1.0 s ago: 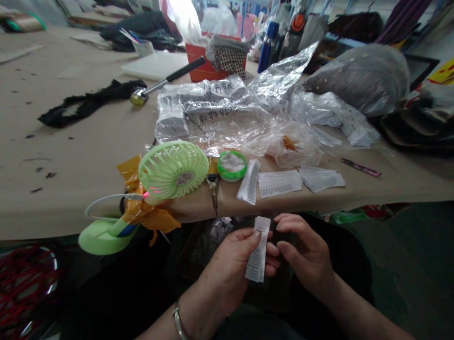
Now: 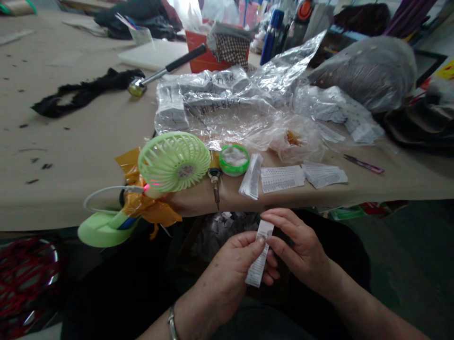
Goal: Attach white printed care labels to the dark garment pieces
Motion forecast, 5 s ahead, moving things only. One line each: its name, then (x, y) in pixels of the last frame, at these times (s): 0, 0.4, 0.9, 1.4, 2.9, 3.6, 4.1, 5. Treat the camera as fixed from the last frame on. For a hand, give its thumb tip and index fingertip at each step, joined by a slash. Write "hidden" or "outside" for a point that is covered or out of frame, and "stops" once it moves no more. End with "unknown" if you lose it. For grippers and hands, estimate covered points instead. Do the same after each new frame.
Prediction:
white printed care labels: (260, 253) (248, 255) (228, 234) (219, 224) hidden hidden hidden hidden
white printed care labels: hidden hidden hidden hidden (253, 182) (253, 229) (264, 230) (268, 240)
left hand: (269, 237)/(275, 251) (257, 236)/(264, 246) (232, 238)/(240, 239) (217, 218)/(224, 223) (234, 231)/(239, 230) (261, 214)/(263, 217) (270, 218)/(276, 218) (280, 222)/(279, 230)
right hand: (271, 239)/(262, 218) (261, 229)/(258, 225) (233, 227)/(237, 232) (225, 216)/(226, 223) (262, 201)/(257, 197) (279, 199)/(274, 188) (278, 222)/(271, 224) (315, 196)/(315, 180)

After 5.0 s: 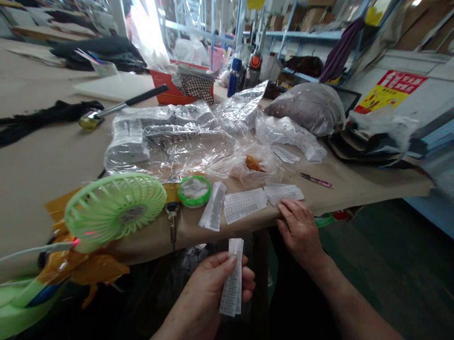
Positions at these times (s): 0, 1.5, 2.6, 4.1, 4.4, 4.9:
white printed care labels: (232, 278) (222, 295) (213, 308) (175, 270) (176, 267) (173, 286)
left hand: (243, 254)/(245, 262) (230, 269)/(240, 276) (225, 285)/(231, 302) (172, 264)/(181, 266) (172, 260)/(181, 264) (173, 271)/(182, 272)
right hand: (279, 218)/(277, 203) (238, 275)/(232, 252) (227, 283)/(215, 263) (181, 258)/(180, 266) (181, 256)/(181, 263) (188, 271)/(182, 264)

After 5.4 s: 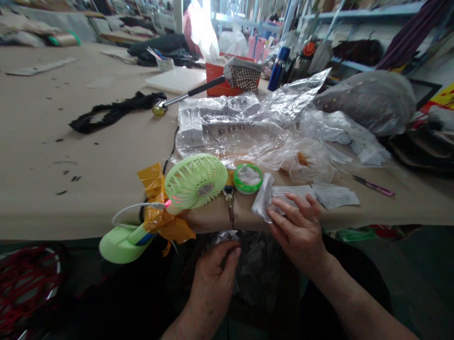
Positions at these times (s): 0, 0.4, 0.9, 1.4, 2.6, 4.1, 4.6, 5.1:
white printed care labels: (266, 200) (268, 235) (264, 256) (278, 255) (287, 267) (277, 267) (285, 289) (275, 282)
left hand: (239, 251)/(243, 248) (265, 231)/(274, 235) (272, 237)/(275, 240) (287, 239)/(291, 241) (298, 247)/(294, 251) (287, 248)/(288, 254) (293, 263)/(302, 279) (285, 261)/(291, 277)
right hand: (271, 220)/(267, 214) (281, 254)/(274, 256) (290, 216)/(285, 210) (285, 263)/(278, 268) (329, 218)/(331, 201) (288, 289)/(276, 287) (295, 278)/(275, 255) (285, 263)/(275, 240)

